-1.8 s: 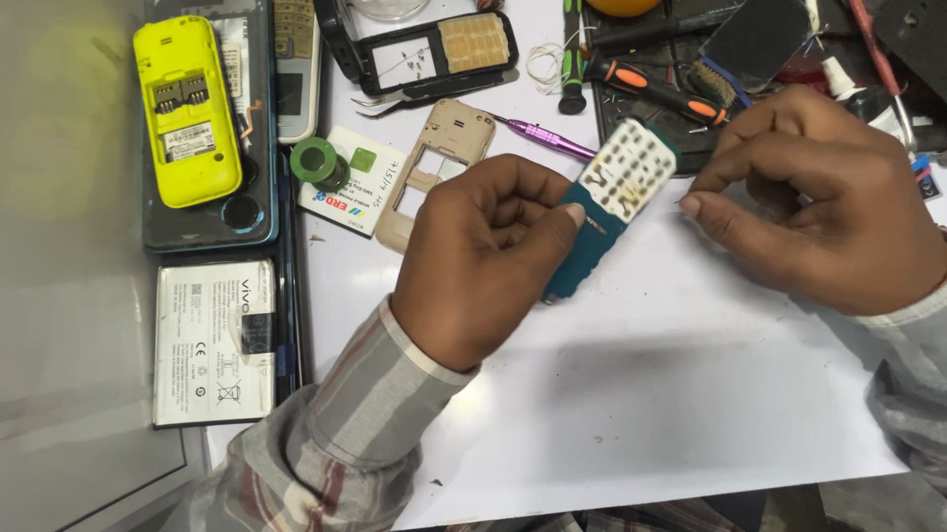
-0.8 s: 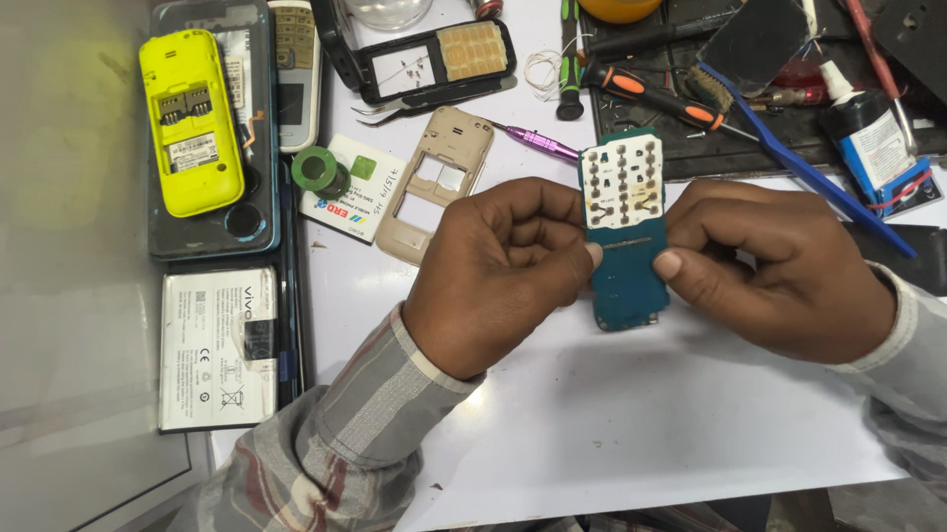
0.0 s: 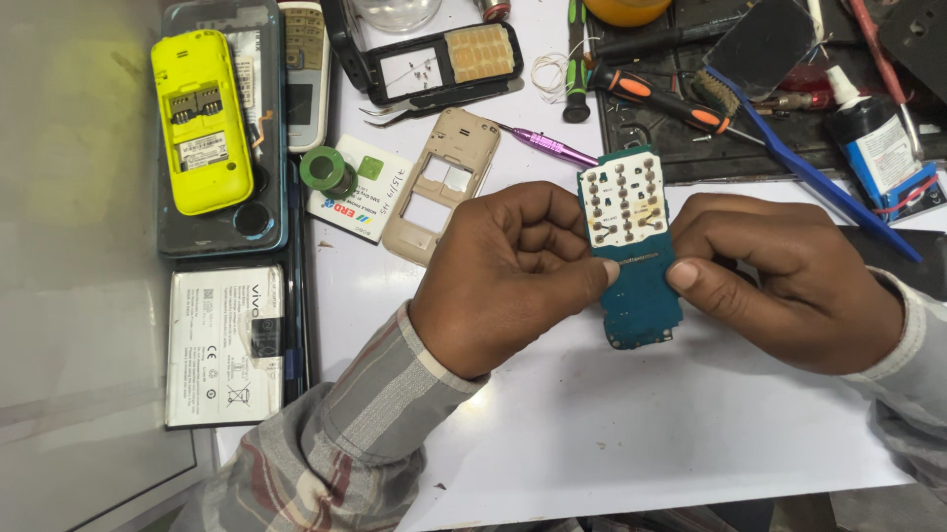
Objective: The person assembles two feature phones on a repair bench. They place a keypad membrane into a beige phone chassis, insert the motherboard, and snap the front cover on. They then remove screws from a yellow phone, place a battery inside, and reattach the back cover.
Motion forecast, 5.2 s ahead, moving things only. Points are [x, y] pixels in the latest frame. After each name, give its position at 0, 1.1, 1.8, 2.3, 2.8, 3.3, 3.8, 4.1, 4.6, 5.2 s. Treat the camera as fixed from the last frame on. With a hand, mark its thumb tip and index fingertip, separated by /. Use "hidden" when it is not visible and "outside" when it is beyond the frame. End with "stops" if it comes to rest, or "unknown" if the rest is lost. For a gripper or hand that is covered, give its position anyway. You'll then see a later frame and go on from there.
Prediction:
teal phone motherboard: [630, 248] [665, 208] [712, 181] [728, 147] [732, 153] [744, 141] [753, 142] [751, 141] [764, 137] [818, 131]
left hand: [606, 272]/[595, 241] [642, 173]/[637, 142] [709, 198]/[713, 86] [715, 171]/[715, 85] [721, 176]/[720, 92] [730, 161]/[732, 77] [740, 164]/[742, 78] [734, 161]/[735, 81] [761, 152]/[754, 81] [808, 156]/[794, 76]
right hand: [682, 283]/[696, 299] [716, 223]/[735, 246] [753, 184]/[746, 210] [742, 214]/[746, 127] [745, 214]/[748, 135] [753, 204]/[760, 126] [760, 204]/[767, 127] [758, 202]/[765, 127] [774, 198]/[778, 125] [834, 207]/[833, 109]

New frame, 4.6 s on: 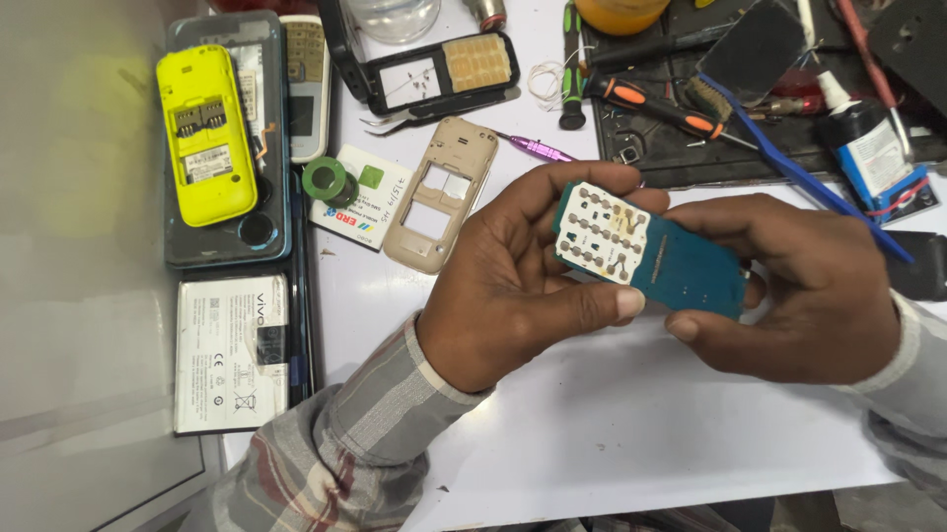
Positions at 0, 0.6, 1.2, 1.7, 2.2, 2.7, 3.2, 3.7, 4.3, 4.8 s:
teal phone motherboard: [651, 253] [709, 272] outside outside outside outside outside outside outside [739, 311]
left hand: [624, 300]/[625, 177] [686, 322]/[672, 180] outside outside outside outside outside outside outside [712, 367]/[683, 219]
right hand: [679, 327]/[682, 224] [735, 397]/[737, 230] outside outside unknown

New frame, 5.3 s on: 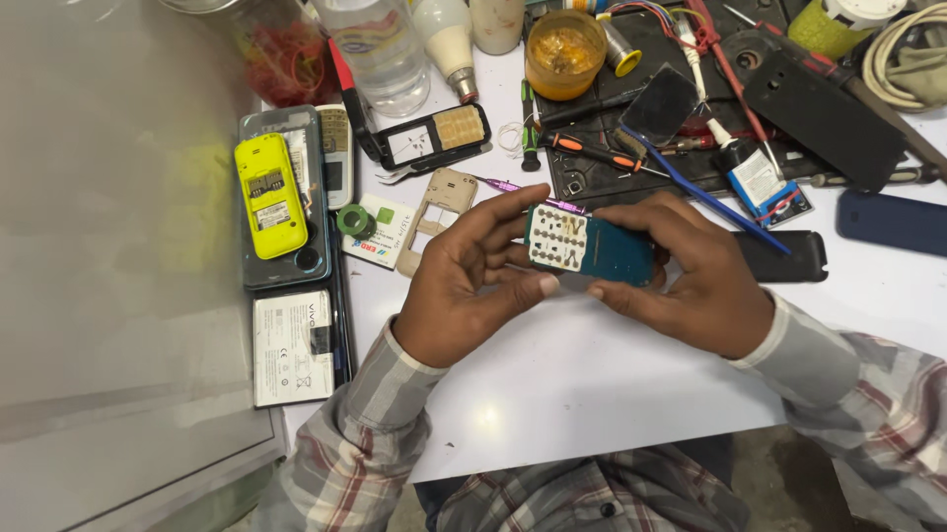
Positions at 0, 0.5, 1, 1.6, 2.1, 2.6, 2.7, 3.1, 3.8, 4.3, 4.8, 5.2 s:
teal phone motherboard: [589, 245] [566, 283] [575, 278] [583, 272] [633, 219] [583, 274] [584, 275] [585, 272] [585, 279] [592, 275] [604, 271] [575, 215]
beige phone chassis: [435, 217] [435, 217] [452, 211] [446, 196] [505, 321] [448, 328] stops
small metal shield plate with label: hidden hidden hidden [475, 228] [475, 228] [475, 228] [475, 227] [473, 232] [534, 227] [656, 224] [677, 199] [660, 199]
left hand: [555, 288]/[543, 190] [480, 230]/[455, 183] [465, 247]/[419, 192] [443, 229]/[425, 202] [476, 311]/[487, 302] [477, 244]/[457, 230] [470, 243]/[458, 232] [471, 244]/[462, 215] [538, 242]/[532, 226] [608, 294]/[578, 219] [601, 303]/[577, 258] [551, 204]/[550, 195]
right hand: [597, 300]/[602, 218] [581, 331]/[576, 254] [587, 313]/[584, 251] [594, 313]/[595, 248] [623, 250]/[650, 199] [592, 306]/[597, 245] [595, 303]/[601, 242] [600, 303]/[602, 244] [649, 251]/[633, 238] [674, 215]/[678, 215] [678, 209]/[661, 193] [671, 217]/[658, 169]

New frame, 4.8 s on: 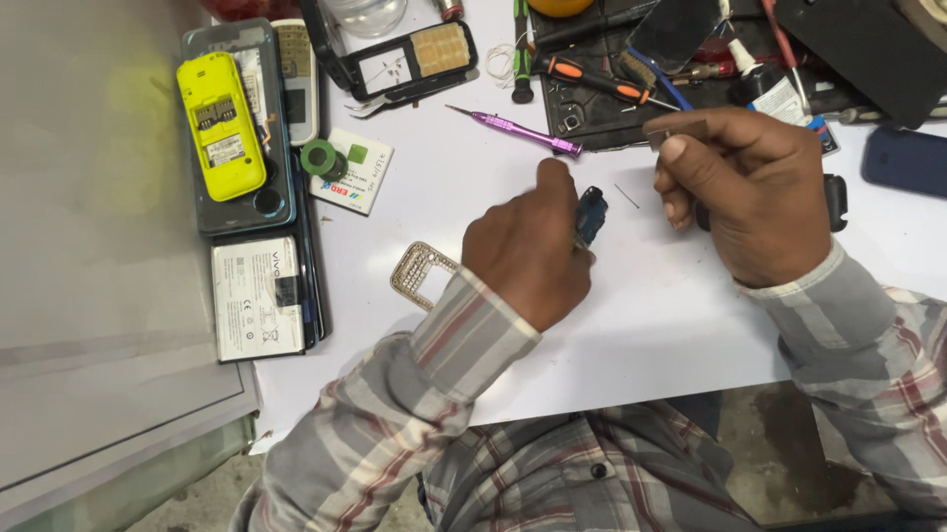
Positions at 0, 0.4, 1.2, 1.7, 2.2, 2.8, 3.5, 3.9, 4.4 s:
teal phone motherboard: [589, 219] [557, 153] [562, 171] [564, 192] [563, 196] [566, 202] [580, 205] [582, 204] [577, 215]
small metal shield plate with label: [675, 136] [655, 134] [632, 155] [599, 189] [592, 195] stops
left hand: [584, 254]/[559, 203] [530, 139]/[530, 129] [543, 178]/[542, 155] [559, 204]/[556, 171] [570, 209]/[569, 176] [577, 211]/[567, 183] [584, 216]/[581, 187] [584, 220]/[587, 188] [571, 210]/[573, 186]
right hand: [675, 148]/[657, 130] [666, 156]/[656, 99] [646, 184]/[657, 144] [621, 220]/[630, 173] [618, 222]/[624, 178] [616, 226]/[620, 185] [637, 204]/[639, 175] [639, 200]/[638, 178] [652, 208]/[621, 198]

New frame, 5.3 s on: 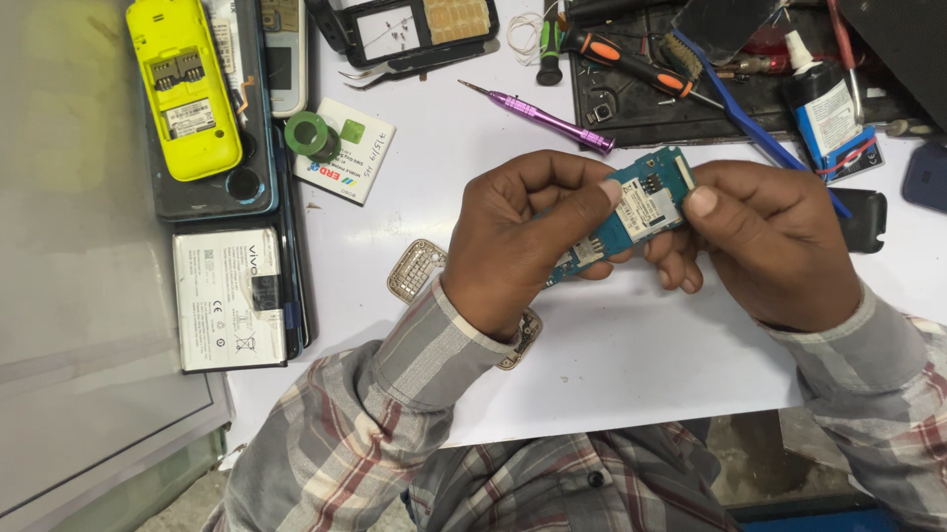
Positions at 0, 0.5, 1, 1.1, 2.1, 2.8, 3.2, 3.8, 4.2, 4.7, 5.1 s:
teal phone motherboard: [616, 217] [604, 193] [617, 195] [618, 195] [613, 192] [615, 184] [616, 182] [616, 186] stops
small metal shield plate with label: [645, 208] [624, 184] [632, 192] [632, 192] [629, 201] [638, 194] [639, 186] [638, 188] [636, 189] stops
left hand: [605, 187]/[614, 182] [598, 182]/[593, 176] [605, 195]/[598, 188] [606, 196]/[599, 189] [600, 197]/[593, 186] [604, 212]/[599, 170] [607, 210]/[598, 168] [617, 206]/[603, 175] [617, 197]/[603, 176] [611, 201]/[601, 175] [609, 200]/[599, 177]
right hand: [702, 197]/[659, 212] [630, 231]/[682, 174] [634, 219]/[669, 178] [636, 219]/[670, 178] [642, 221]/[675, 187] [682, 196]/[690, 183] [684, 188]/[692, 179] [679, 186]/[690, 173] [674, 185]/[682, 173] stops

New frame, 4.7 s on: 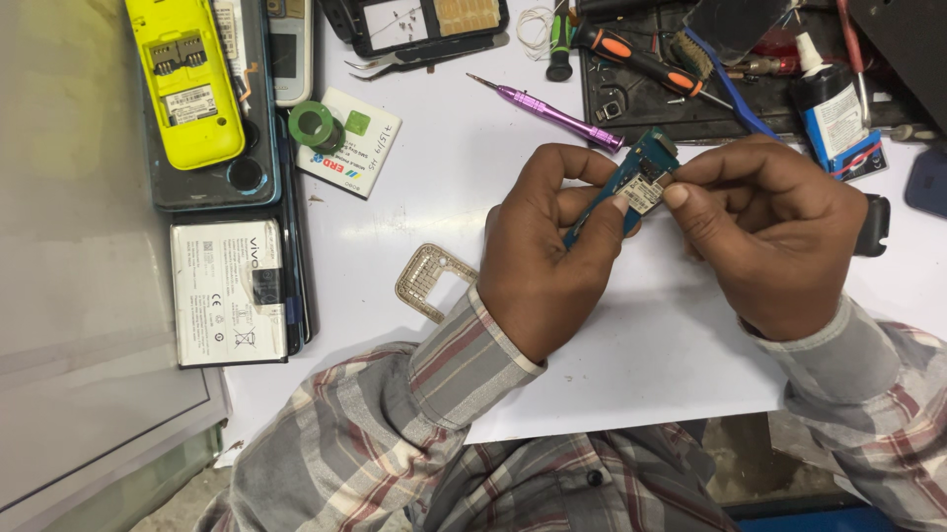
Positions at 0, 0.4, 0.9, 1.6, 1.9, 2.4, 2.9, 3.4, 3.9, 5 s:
teal phone motherboard: [621, 192] [621, 192] [622, 194] [618, 196] [619, 222] [625, 227] [636, 231] [640, 234] [636, 236] [642, 210]
small metal shield plate with label: [642, 194] [639, 194] [640, 194] [635, 194] [643, 196] [644, 215] [651, 235] [653, 235] [653, 240] [673, 213]
left hand: [620, 204]/[610, 178] [618, 202]/[608, 180] [621, 200]/[609, 181] [616, 198]/[607, 179] [608, 196]/[605, 184] [620, 216]/[614, 197] [641, 226]/[645, 216] [641, 225]/[648, 214] [635, 227]/[642, 217] [585, 212]/[577, 160]
right hand: [679, 193]/[687, 181] [676, 192]/[686, 179] [673, 194]/[681, 176] [676, 196]/[688, 179] [725, 168]/[699, 171] [678, 208]/[682, 227] [675, 223]/[669, 234] [667, 240]/[646, 243] [654, 249]/[643, 262] [688, 211]/[672, 200]

